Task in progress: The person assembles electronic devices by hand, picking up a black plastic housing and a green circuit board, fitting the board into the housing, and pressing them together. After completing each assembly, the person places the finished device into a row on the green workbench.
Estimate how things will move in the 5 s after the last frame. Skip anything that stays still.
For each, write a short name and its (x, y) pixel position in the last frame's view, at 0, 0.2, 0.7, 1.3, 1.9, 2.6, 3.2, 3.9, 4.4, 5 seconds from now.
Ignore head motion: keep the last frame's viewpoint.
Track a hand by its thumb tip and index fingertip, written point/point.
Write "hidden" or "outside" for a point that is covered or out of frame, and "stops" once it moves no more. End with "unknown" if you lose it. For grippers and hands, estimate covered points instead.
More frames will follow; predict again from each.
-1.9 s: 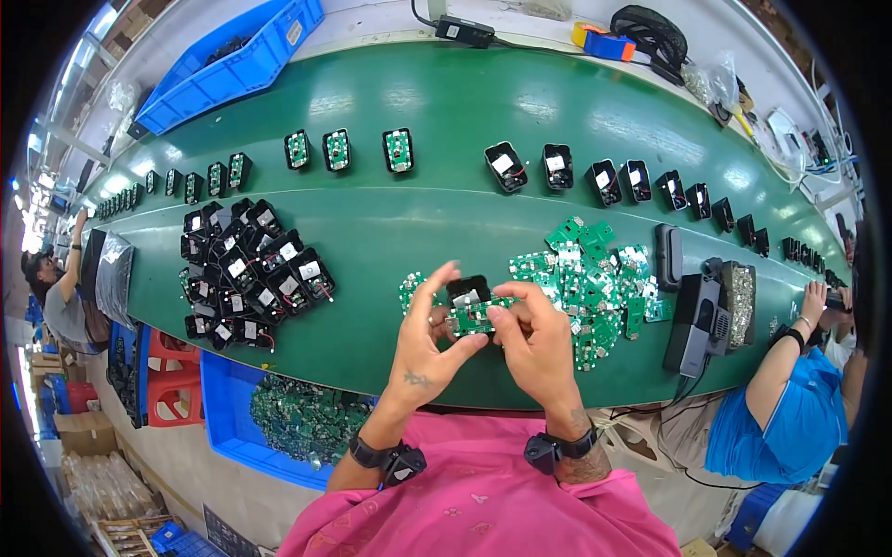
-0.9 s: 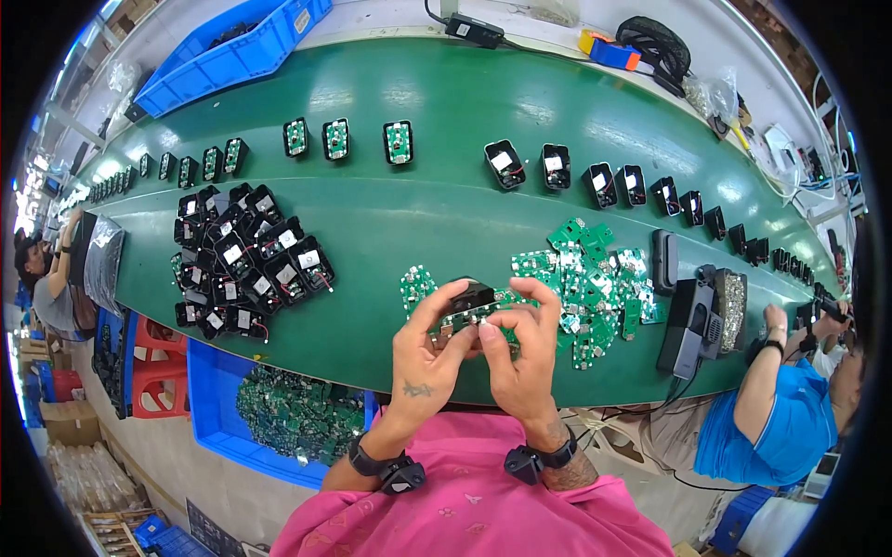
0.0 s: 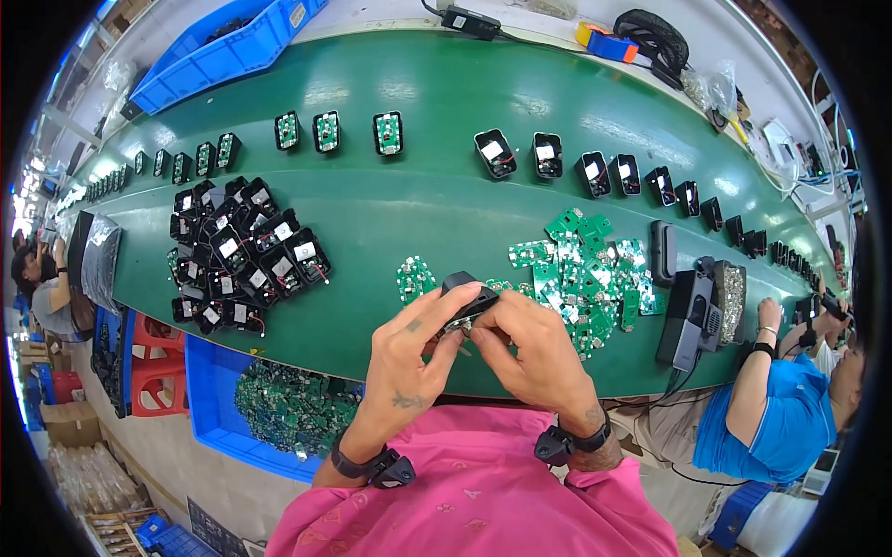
black plastic housing: (468, 295) (461, 293) (431, 285) (453, 310) (469, 300) (481, 313) (465, 303) (424, 186) (402, 125) (402, 125)
green circuit board: (468, 319) (467, 314) (437, 298) (468, 316) (466, 328) (481, 320) (465, 309) (424, 187) (402, 124) (402, 124)
black plastic housing: (495, 153) (495, 153) (495, 153) (495, 153) (495, 153) (495, 153) (495, 153) (495, 153) (473, 166) (461, 266)
green circuit board: (413, 281) (413, 281) (413, 281) (413, 281) (413, 281) (413, 281) (413, 281) (419, 276) (515, 314) (483, 303)
left hand: (454, 332)/(468, 286) (454, 333)/(469, 284) (446, 312)/(433, 263) (461, 339)/(455, 282) (452, 323)/(463, 276) (461, 307)/(463, 280) (445, 282)/(445, 260) (439, 155)/(421, 100) (482, 194)/(481, 154) (471, 312)/(473, 301)
right hand: (479, 333)/(487, 331) (476, 330)/(483, 328) (472, 306)/(479, 305) (495, 304)/(488, 316) (479, 328)/(488, 335) (479, 307)/(484, 268) (464, 288)/(463, 253) (420, 312)/(423, 266) (504, 318)/(512, 276) (503, 298)/(500, 290)

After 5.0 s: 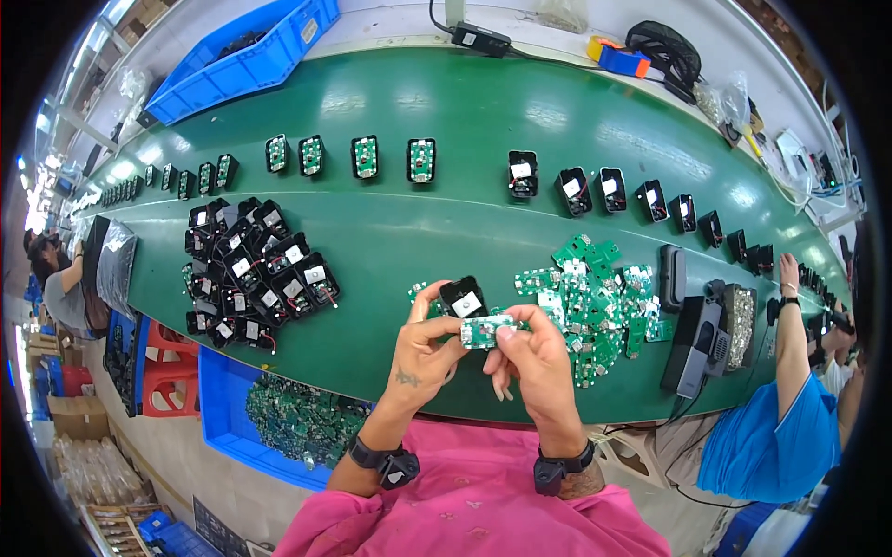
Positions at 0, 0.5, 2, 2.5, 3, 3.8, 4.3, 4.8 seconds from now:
black plastic housing: (463, 299) (470, 307) (475, 332) (469, 320) (476, 329) (487, 327) (483, 331) (479, 324)
green circuit board: (486, 331) (472, 331) (474, 354) (470, 337) (477, 345) (490, 342) (484, 336) (480, 328)
left hand: (475, 339)/(478, 327) (476, 344)/(461, 284) (470, 362)/(477, 315) (470, 355)/(465, 295) (479, 361)/(492, 307) (471, 347)/(479, 295) (475, 330)/(474, 299) (472, 323)/(473, 298)
right hand: (506, 326)/(505, 318) (490, 342)/(501, 315) (486, 368)/(493, 367) (490, 341)/(499, 341) (493, 344)/(493, 348) (500, 339)/(509, 352) (499, 335)/(502, 305) (492, 326)/(492, 291)

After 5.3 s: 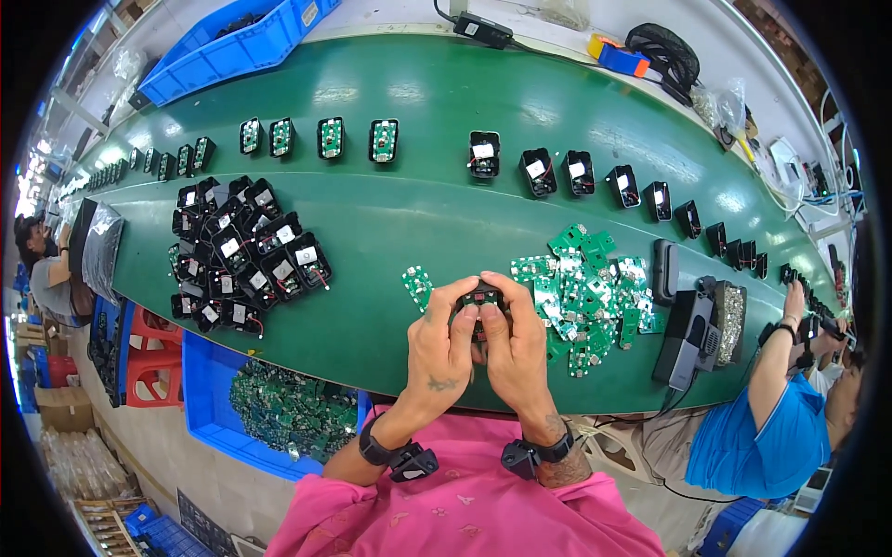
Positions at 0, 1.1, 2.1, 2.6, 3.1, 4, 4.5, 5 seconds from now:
black plastic housing: (479, 309) (408, 140) stops
green circuit board: (479, 312) hidden (404, 141) stops
black plastic housing: (484, 155) (475, 154) (467, 314) (451, 314) (443, 308) (457, 302) (461, 297) (469, 307)
green circuit board: (420, 285) (458, 326) (504, 309) (473, 328) (457, 376) (463, 319) (472, 313) (469, 330)
left hand: (471, 308)/(471, 285) (452, 181)/(475, 128) (468, 338)/(472, 337) (454, 339)/(464, 325) (451, 335)/(457, 322) (456, 335)/(448, 280) (456, 329)/(451, 283) (446, 342)/(458, 300)
right hand: (488, 308)/(487, 279) (456, 342)/(464, 310) (498, 320)/(503, 297) (494, 322)/(494, 302) (480, 352)/(477, 336) (479, 319)/(484, 297) (481, 327)/(481, 321) (480, 346)/(486, 345)

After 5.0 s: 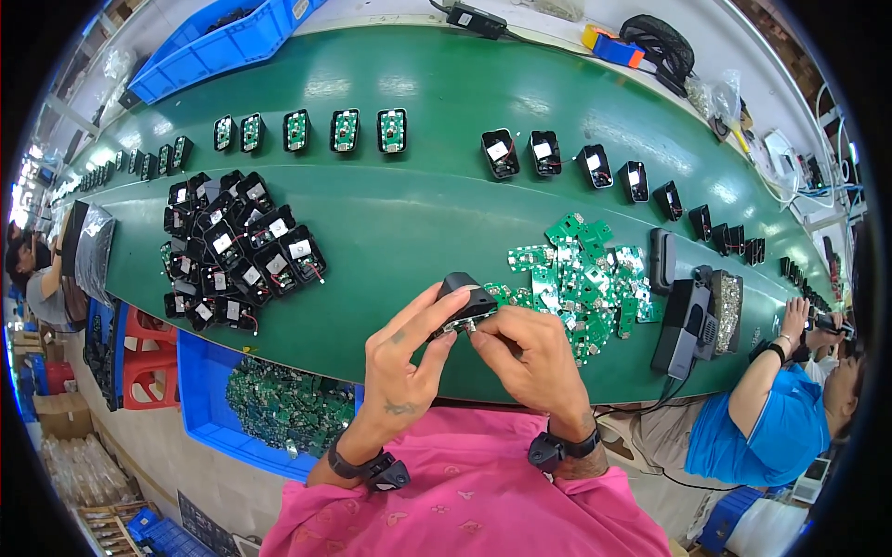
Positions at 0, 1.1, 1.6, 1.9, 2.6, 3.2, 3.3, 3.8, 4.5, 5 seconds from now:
black plastic housing: (467, 298) (464, 294) (463, 285) (464, 296) (457, 287) (460, 289) (459, 288) (457, 296) (445, 285) (419, 143)
green circuit board: (467, 322) (478, 308) (467, 299) (469, 317) (467, 329) (464, 307) (463, 307) (457, 302) (445, 289) (419, 142)
left hand: (444, 335)/(455, 291) (451, 332)/(468, 290) (448, 319)/(431, 256) (464, 333)/(459, 272) (458, 313)/(450, 263) (447, 323)/(451, 271) (447, 323)/(451, 272) (446, 297)/(448, 271) (435, 291)/(430, 267) (408, 138)/(411, 123)
right hand: (478, 337)/(484, 337) (477, 329)/(483, 331) (474, 313)/(480, 314) (476, 326)/(482, 323) (474, 332)/(488, 343) (473, 312)/(487, 328) (472, 312)/(487, 327) (466, 301)/(469, 259) (453, 291)/(449, 254) (511, 279)/(524, 249)

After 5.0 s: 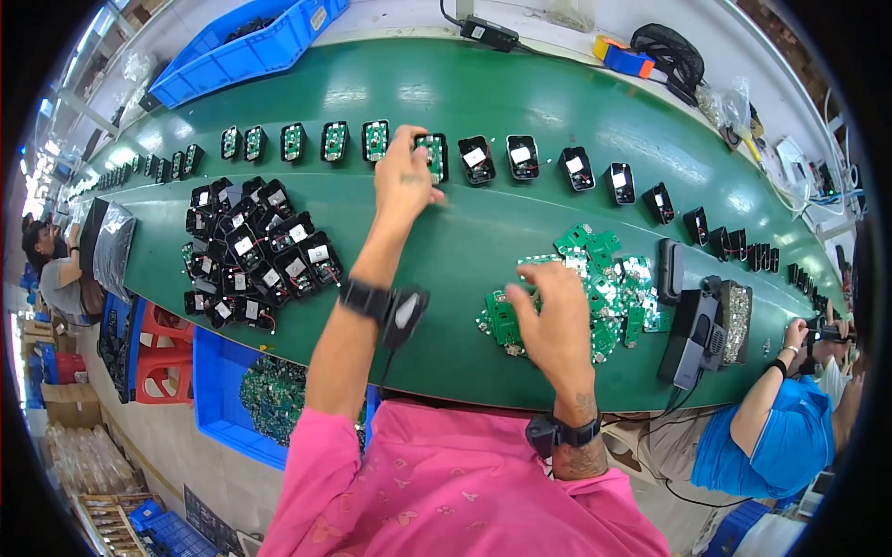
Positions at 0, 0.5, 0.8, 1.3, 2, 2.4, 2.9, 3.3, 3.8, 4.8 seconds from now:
black plastic housing: (431, 157) (408, 141) stops
green circuit board: (431, 156) (408, 140) stops
black plastic housing: (475, 160) (477, 163) (483, 178) (470, 286) (473, 293) (486, 298) (488, 302) (481, 292) (457, 280) (452, 282)
green circuit board: (502, 315) (501, 309) (539, 304) (501, 307) (488, 307) (487, 309) (486, 313) (479, 305) (470, 302) (464, 303)
left hand: (421, 151)/(424, 136) (473, 183)/(464, 127) (498, 203)/(484, 152) (477, 304)/(483, 301) (482, 319)/(484, 285) (493, 331)/(478, 270) (488, 319)/(489, 278) (479, 311)/(475, 272) (452, 313)/(442, 270) (446, 318)/(455, 275)
right hand: (518, 288)/(531, 259) (498, 337)/(509, 289) (540, 316)/(534, 283) (519, 303)/(516, 295) (503, 307)/(501, 298) (500, 309)/(506, 291) (492, 312)/(490, 298) (480, 313)/(478, 306) (480, 317)/(484, 313) (468, 317)/(472, 317)

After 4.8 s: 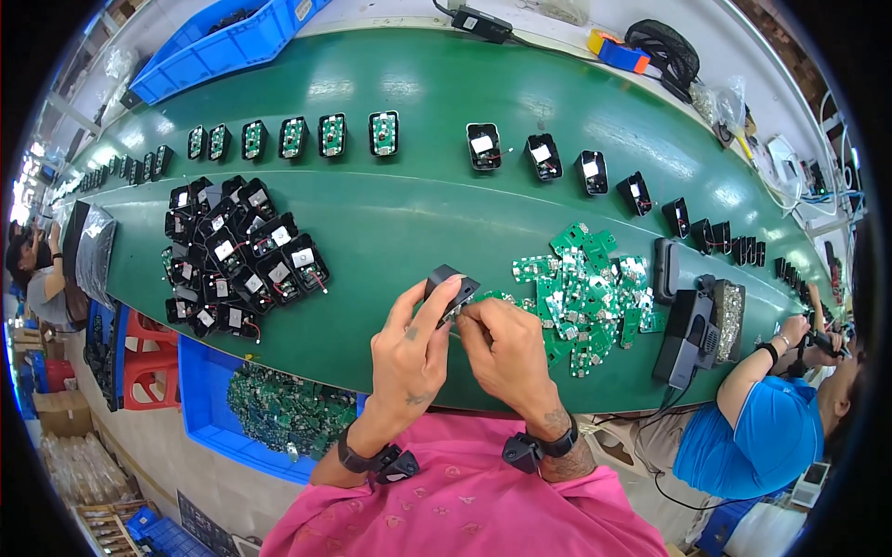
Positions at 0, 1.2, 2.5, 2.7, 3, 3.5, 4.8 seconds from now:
left hand: (441, 323)/(452, 279) (461, 313)/(455, 272) (447, 289)/(451, 267) (443, 284)/(444, 263) (436, 285)/(441, 260) (443, 289)/(446, 269) (436, 147)/(435, 103)
right hand: (464, 322)/(469, 322) (470, 333)/(480, 348) (474, 305)/(479, 258) (468, 298)/(468, 256) (466, 298)/(467, 259) (464, 299)/(466, 263) (493, 340)/(498, 294)

